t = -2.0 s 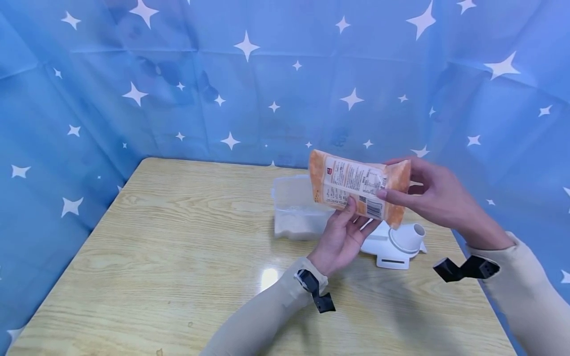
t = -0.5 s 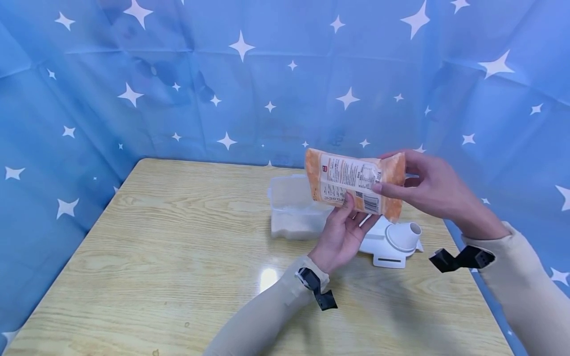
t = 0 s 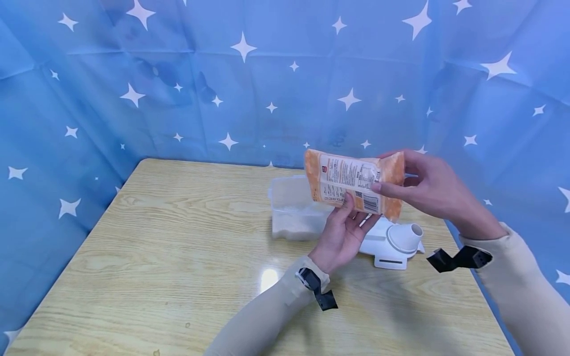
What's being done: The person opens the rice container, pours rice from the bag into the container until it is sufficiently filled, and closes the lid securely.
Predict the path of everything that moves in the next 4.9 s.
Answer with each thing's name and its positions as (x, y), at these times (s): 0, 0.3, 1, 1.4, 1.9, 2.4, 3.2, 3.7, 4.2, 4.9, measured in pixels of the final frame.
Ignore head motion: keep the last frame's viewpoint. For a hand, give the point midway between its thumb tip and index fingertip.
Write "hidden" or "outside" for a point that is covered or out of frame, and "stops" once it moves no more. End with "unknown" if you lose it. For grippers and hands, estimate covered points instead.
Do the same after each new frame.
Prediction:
orange and white rice bag: (354, 184) (353, 184) (352, 182) (352, 182) (352, 182) (350, 180) (351, 179) (349, 180) (333, 182) (323, 175)
left hand: (362, 188) (363, 187) (362, 187) (362, 187) (362, 186) (368, 193) (368, 225) (334, 193) (326, 175) (311, 175)
right hand: (382, 174) (382, 174) (380, 173) (379, 173) (379, 172) (377, 170) (371, 170) (367, 175) (351, 174) (346, 159)

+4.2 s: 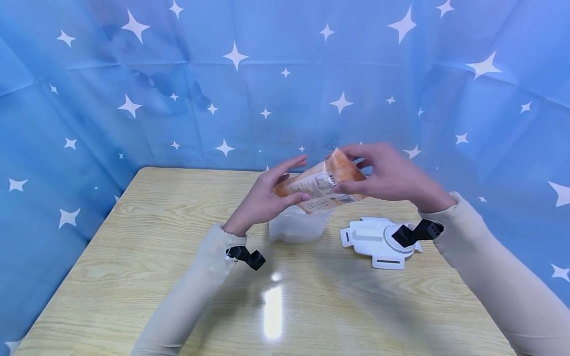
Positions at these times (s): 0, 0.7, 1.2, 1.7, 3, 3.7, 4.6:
orange and white rice bag: (322, 184) (313, 178) (310, 169) (311, 168) (313, 169) (325, 181) (327, 182)
left hand: (315, 177) (302, 178) (296, 173) (295, 169) (288, 173) (307, 175) (304, 174)
right hand: (339, 176) (334, 161) (349, 151) (344, 156) (355, 158) (342, 176) (347, 185)

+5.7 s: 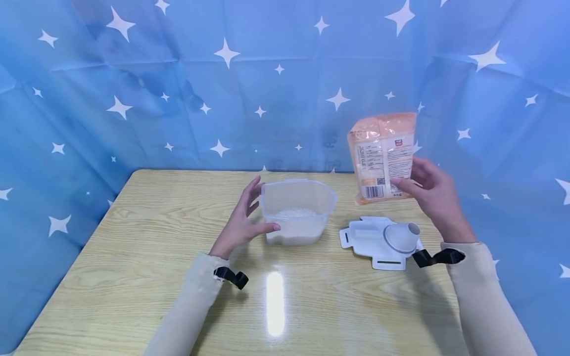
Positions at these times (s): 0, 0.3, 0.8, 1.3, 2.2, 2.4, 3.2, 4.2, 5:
orange and white rice bag: (383, 158) (390, 160) (386, 168) (373, 180) (363, 192) (364, 193) (358, 186) stops
right hand: (402, 171) (410, 169) (406, 173) (392, 180) (384, 196) (381, 197) (386, 182) (371, 226) (370, 236)

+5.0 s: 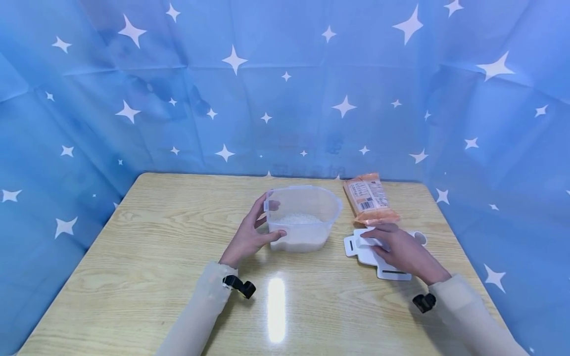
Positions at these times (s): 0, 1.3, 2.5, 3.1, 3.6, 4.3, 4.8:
white container lid with spout: (380, 251) (381, 240) (379, 217) (357, 200) (338, 198) (321, 200) (310, 203)
right hand: (375, 244) (383, 228) (383, 204) (358, 188) (333, 186) (312, 189) (299, 191)

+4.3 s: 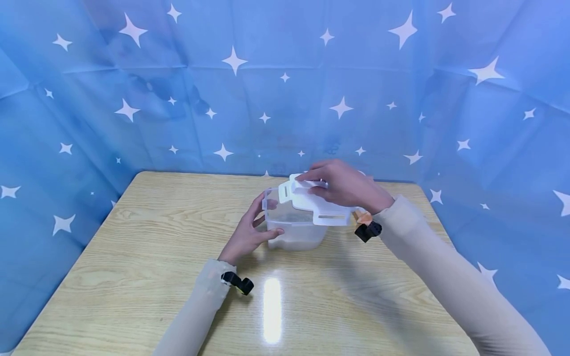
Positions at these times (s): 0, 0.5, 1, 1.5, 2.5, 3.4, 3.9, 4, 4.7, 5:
white container lid with spout: (319, 199) (308, 202) (300, 206) (296, 208) (296, 208) (295, 209) (296, 208) stops
right hand: (310, 187) (297, 190) (287, 193) (282, 196) (282, 197) (282, 199) (285, 196) (289, 198) (301, 224) (303, 226)

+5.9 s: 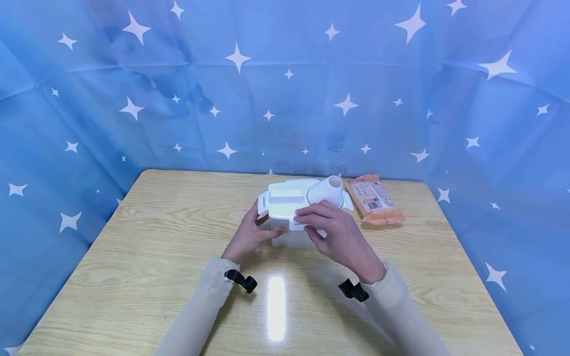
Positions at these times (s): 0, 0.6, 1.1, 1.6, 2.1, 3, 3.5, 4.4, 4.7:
right hand: (308, 224) (308, 224) (308, 222) (308, 222) (315, 223) (363, 183) (362, 188) (346, 199) (346, 199)

